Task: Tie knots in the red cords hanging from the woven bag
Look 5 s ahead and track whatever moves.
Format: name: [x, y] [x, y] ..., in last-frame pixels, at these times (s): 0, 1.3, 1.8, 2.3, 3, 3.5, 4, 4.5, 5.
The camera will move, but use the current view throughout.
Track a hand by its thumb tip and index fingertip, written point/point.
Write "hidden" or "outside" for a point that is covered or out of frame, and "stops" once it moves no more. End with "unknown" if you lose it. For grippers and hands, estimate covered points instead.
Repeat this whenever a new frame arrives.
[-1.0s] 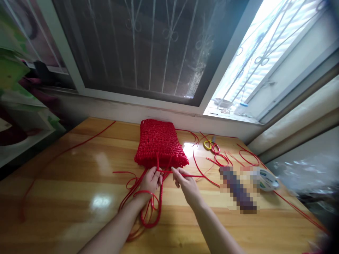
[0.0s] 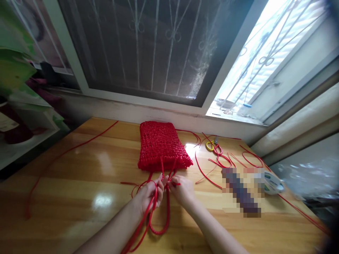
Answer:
left hand: [162, 178]/[165, 176] [162, 177]/[161, 185] [167, 177]/[167, 181] [165, 184]/[165, 178] [165, 183]/[165, 177] [166, 192]/[164, 198] [167, 190]/[165, 196] [167, 178]/[165, 182] [164, 180]/[165, 183]
right hand: [169, 181]/[171, 187] [159, 172]/[159, 177] [173, 177]/[172, 181] [167, 181]/[166, 184] [175, 173]/[179, 166] [151, 186]/[156, 183] [158, 187]/[160, 183] [171, 181]/[174, 184] [169, 178]/[174, 177]

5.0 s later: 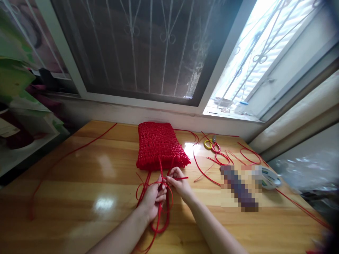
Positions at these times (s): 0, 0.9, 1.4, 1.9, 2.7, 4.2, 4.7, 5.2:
bunch of red bag cords: [162, 183] [157, 180] [153, 178] [154, 178] [157, 178] [156, 178] [159, 180] [158, 181]
left hand: [163, 179]/[164, 182] [158, 173]/[161, 175] [153, 173]/[157, 172] [156, 173]/[156, 178] [157, 176]/[158, 176] [158, 175]/[159, 181] [160, 177]/[160, 182] [159, 174]/[162, 181]
right hand: [168, 176]/[172, 176] [165, 171]/[166, 166] [163, 157]/[162, 155] [155, 167]/[155, 172] [164, 169]/[167, 176] [158, 169]/[158, 175] [164, 174]/[164, 177] [164, 176]/[163, 180]

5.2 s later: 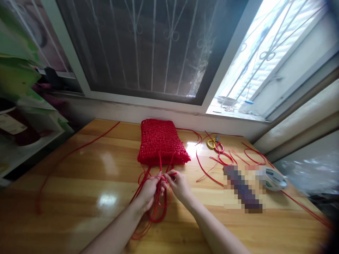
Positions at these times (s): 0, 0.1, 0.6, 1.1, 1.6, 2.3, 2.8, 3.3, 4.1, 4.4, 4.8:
left hand: [162, 173]/[164, 180] [162, 174]/[164, 179] [165, 175]/[167, 181] [164, 176]/[166, 180] [163, 176]/[164, 172] [160, 177]/[163, 174] [157, 178]/[159, 177] [158, 180]/[159, 178] [158, 184]/[160, 196] [161, 179]/[163, 189] [165, 178]/[164, 180]
right hand: [166, 175]/[166, 179] [165, 175]/[165, 179] [165, 175]/[167, 181] [166, 176]/[170, 184] [167, 177]/[168, 183] [164, 177]/[166, 183] [163, 176]/[166, 181] [161, 177]/[162, 180] [150, 180]/[150, 178] [157, 174]/[157, 177] [167, 172]/[167, 175]

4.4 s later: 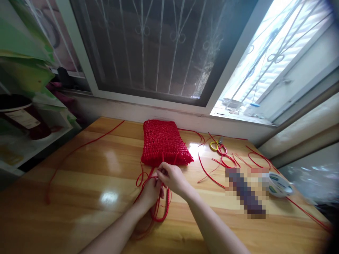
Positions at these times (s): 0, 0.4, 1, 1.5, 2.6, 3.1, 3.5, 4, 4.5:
left hand: [162, 178]/[164, 188] [167, 177]/[166, 179] [166, 181]/[167, 181] [166, 177]/[168, 177] [164, 176]/[165, 179] [167, 180]/[168, 180] [168, 175]/[166, 181] [164, 174]/[165, 180] [165, 173]/[168, 176]
right hand: [159, 173]/[159, 175] [169, 171]/[169, 174] [176, 175]/[176, 177] [170, 184]/[169, 185] [171, 187]/[168, 186] [161, 185]/[162, 184] [188, 159]/[189, 161] [195, 178]/[193, 177] [164, 198]/[166, 193]

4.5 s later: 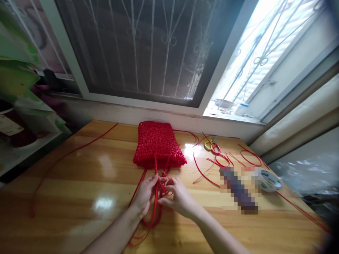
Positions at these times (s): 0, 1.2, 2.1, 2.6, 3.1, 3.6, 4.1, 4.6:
bunch of red bag cords: [158, 183] [160, 185] [157, 193] [157, 185] [159, 185] [156, 188] [154, 185] [154, 184]
left hand: [160, 176]/[163, 179] [163, 182]/[161, 188] unknown
right hand: [159, 202]/[161, 197] [173, 180]/[173, 185] [134, 187]/[135, 189] [157, 154]/[159, 158] [164, 176]/[168, 178] [128, 170]/[122, 164] [160, 174]/[158, 176] [152, 186]/[147, 185]

